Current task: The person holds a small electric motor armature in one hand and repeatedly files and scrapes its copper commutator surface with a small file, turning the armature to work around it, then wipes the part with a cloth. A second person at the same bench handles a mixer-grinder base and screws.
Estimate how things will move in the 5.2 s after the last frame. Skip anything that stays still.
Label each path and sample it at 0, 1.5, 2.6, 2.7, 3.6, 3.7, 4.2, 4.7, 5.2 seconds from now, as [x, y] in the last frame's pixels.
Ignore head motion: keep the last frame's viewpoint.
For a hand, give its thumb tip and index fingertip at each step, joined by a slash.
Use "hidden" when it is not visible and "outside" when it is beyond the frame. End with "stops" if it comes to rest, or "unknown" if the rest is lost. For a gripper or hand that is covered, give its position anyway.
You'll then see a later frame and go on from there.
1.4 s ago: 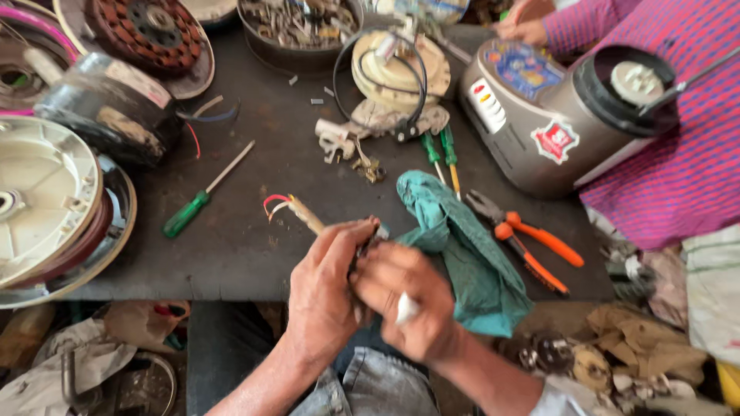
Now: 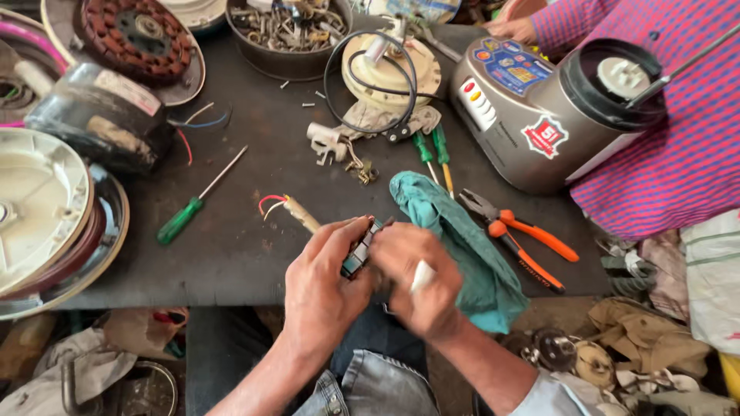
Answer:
motor armature with copper windings and shaft: [358, 253] [356, 257] [356, 256] [360, 245] [353, 250] [351, 253] [349, 248] [345, 259] [350, 266]
folded gray abrasive strip (file): hidden hidden hidden [344, 311] [372, 271] [374, 267] [350, 309] [364, 283] [377, 259]
left hand: [363, 268]/[364, 220] [367, 270]/[365, 223] [358, 269]/[362, 224] [361, 269]/[365, 223] [357, 271]/[358, 225] [355, 265]/[357, 223] [352, 271]/[357, 224] [357, 268]/[356, 230] [355, 275]/[353, 236]
right hand: [397, 264]/[379, 250] [380, 281]/[367, 265] [377, 271]/[361, 252] [372, 274]/[355, 253] [381, 282]/[361, 266] [378, 277]/[362, 259] [369, 280]/[352, 263] [386, 278]/[366, 273] [381, 260]/[365, 252]

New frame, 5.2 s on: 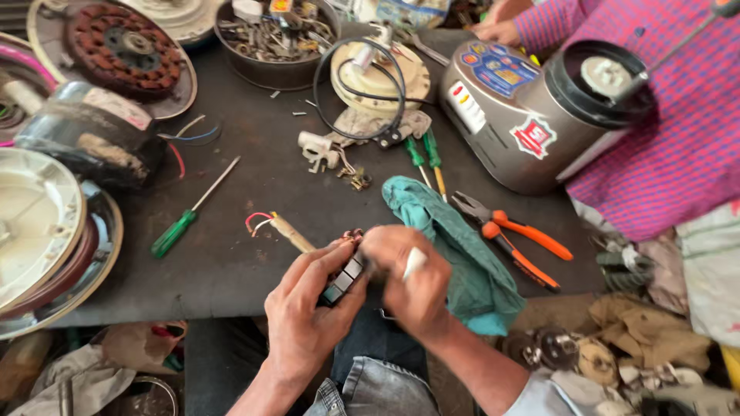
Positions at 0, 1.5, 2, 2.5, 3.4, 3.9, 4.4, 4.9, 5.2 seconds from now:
motor armature with copper windings and shaft: [345, 274] [321, 267] [337, 284] [334, 279] [369, 270] [340, 286] [311, 281] [319, 280] [322, 280]
folded gray abrasive strip (file): [371, 266] [323, 390] hidden hidden [398, 283] [525, 202] [484, 198] [459, 180] [425, 245]
teal cloth: [462, 252] [462, 252] [462, 252] [462, 252] [413, 244] [448, 254] [461, 249] [456, 237] [471, 222]
left hand: [350, 283]/[346, 243] [334, 276]/[318, 246] [356, 289]/[342, 259] [348, 282]/[333, 252] [381, 290]/[377, 243] [355, 293]/[341, 262] [324, 292]/[307, 262] [333, 290]/[317, 261] [337, 294]/[327, 254]
right hand: [375, 267]/[359, 259] outside unknown

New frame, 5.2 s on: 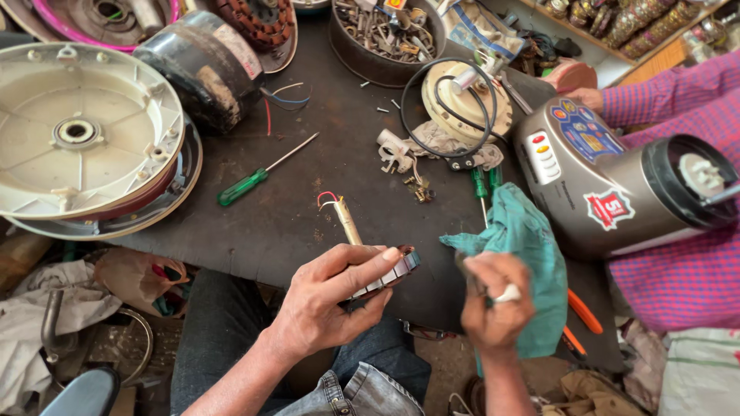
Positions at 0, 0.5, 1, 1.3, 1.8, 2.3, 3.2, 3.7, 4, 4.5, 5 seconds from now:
motor armature with copper windings and shaft: [379, 275] [384, 274] [388, 278] [376, 254] [387, 260] [400, 270] [404, 278] [402, 267] [399, 279] [399, 272] [408, 270]
folded gray abrasive strip (file): [469, 273] [470, 275] [445, 259] [462, 267] [471, 273] [378, 347] [466, 276] [397, 341] [424, 293] [398, 327] [376, 343]
left hand: [385, 292]/[396, 252] [382, 296]/[391, 282] [392, 291]/[398, 251] [381, 262]/[381, 225] [394, 272]/[395, 234] [395, 290]/[412, 244] [411, 286]/[410, 248] [395, 296]/[410, 251] [398, 292]/[410, 247] stops
right hand: [476, 269]/[474, 259] [470, 271]/[470, 262] [450, 269]/[450, 258] [471, 275]/[471, 263] [456, 276]/[460, 264] [420, 322]/[397, 308] [459, 285]/[457, 265] [423, 312]/[404, 290] [423, 306]/[412, 291] [419, 306]/[409, 280] [425, 307]/[411, 282]

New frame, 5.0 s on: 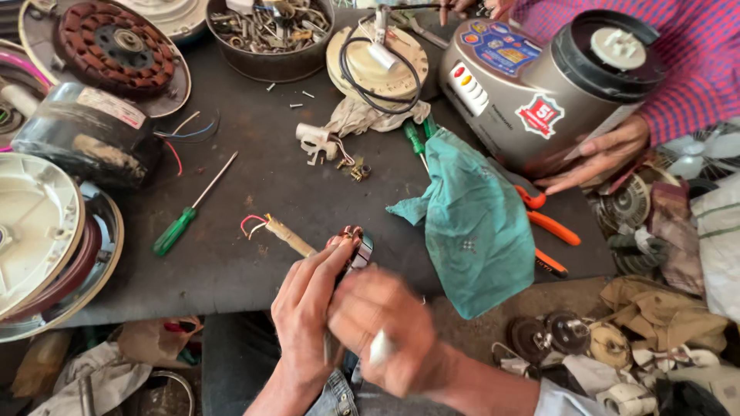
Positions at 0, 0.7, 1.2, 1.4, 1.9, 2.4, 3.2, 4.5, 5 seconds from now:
motor armature with copper windings and shaft: [354, 258] [353, 262] [354, 257] [354, 259] [353, 261] [349, 257] [336, 274] [332, 274] [332, 277]
folded gray abrasive strip (file): [330, 342] [344, 354] [335, 352] [338, 344] [334, 355] [335, 354] hidden [338, 341] [340, 341]
left hand: [356, 277]/[347, 238] [354, 278]/[345, 239] [355, 281]/[348, 238] [357, 273]/[346, 234] [358, 285]/[346, 237] [356, 285]/[343, 239] [350, 281]/[335, 243] [342, 277]/[322, 251] [336, 282]/[322, 256]
right hand: [370, 290]/[352, 270] [372, 304]/[354, 297] [365, 303]/[336, 289] [376, 288]/[356, 274] [369, 309]/[342, 300] [368, 306]/[333, 290] [377, 279]/[357, 267] [377, 279]/[354, 269] [367, 291]/[341, 277]

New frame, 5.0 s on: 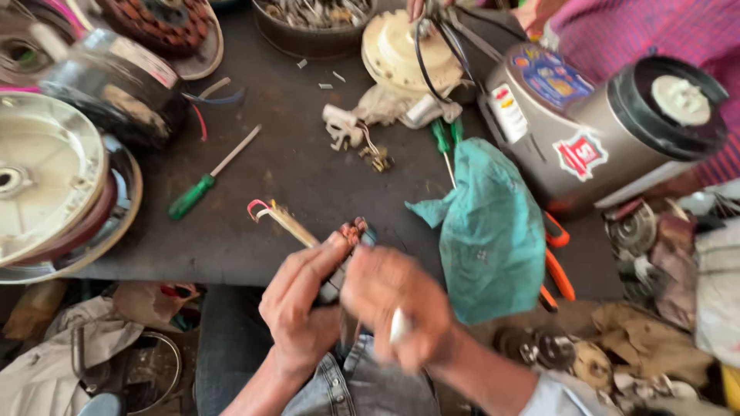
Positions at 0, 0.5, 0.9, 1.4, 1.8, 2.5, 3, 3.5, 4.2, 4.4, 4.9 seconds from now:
motor armature with copper windings and shaft: [345, 263] [343, 265] [342, 260] [341, 263] [348, 255] [348, 252] [327, 258] [325, 253] [348, 263] [346, 267] [339, 262]
folded gray abrasive strip (file): [349, 328] [347, 325] [345, 322] [345, 323] [345, 323] [347, 329] [426, 245] [430, 239] [365, 244] [372, 242] [346, 280]
left hand: [347, 269]/[339, 241] [352, 268]/[338, 237] [351, 262]/[338, 234] [351, 264]/[339, 233] [353, 264]/[344, 227] [356, 260]/[347, 228] [342, 266]/[321, 235] [336, 262]/[318, 231] [362, 274]/[351, 236] [358, 275]/[349, 238] [345, 274]/[341, 235]
right hand: [382, 282]/[357, 264] [387, 288]/[362, 269] [383, 285]/[354, 267] [379, 292]/[357, 267] [394, 269]/[370, 247] [382, 284]/[353, 264] [443, 240]/[428, 223] [435, 239]/[431, 227] [384, 288]/[366, 268] [384, 281]/[366, 263] [382, 279]/[365, 267]

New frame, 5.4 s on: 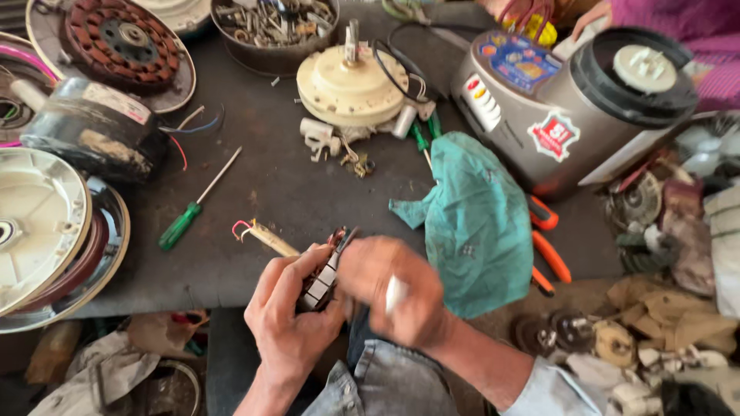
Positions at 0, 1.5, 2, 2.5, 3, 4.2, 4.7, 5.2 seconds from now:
motor armature with copper windings and shaft: [325, 275] [312, 254] [306, 236] [324, 256] [340, 254] [326, 252] [322, 251] [340, 251]
folded gray abrasive strip (file): [346, 247] [445, 236] [451, 225] [413, 220] [434, 210] [415, 205] [409, 226] [397, 211]
left hand: [334, 280]/[320, 248] [333, 253]/[306, 239] [322, 244]/[284, 224] [343, 259]/[317, 237] [358, 258]/[335, 230] [344, 257]/[322, 230] [340, 254]/[319, 230] [357, 255]/[335, 228]
right hand: [370, 297]/[344, 286] [448, 232]/[446, 225] [452, 228]/[454, 214] [420, 224]/[415, 213] [447, 212]/[440, 201] [411, 229]/[421, 193] [408, 237]/[429, 195] [397, 230]/[397, 218]

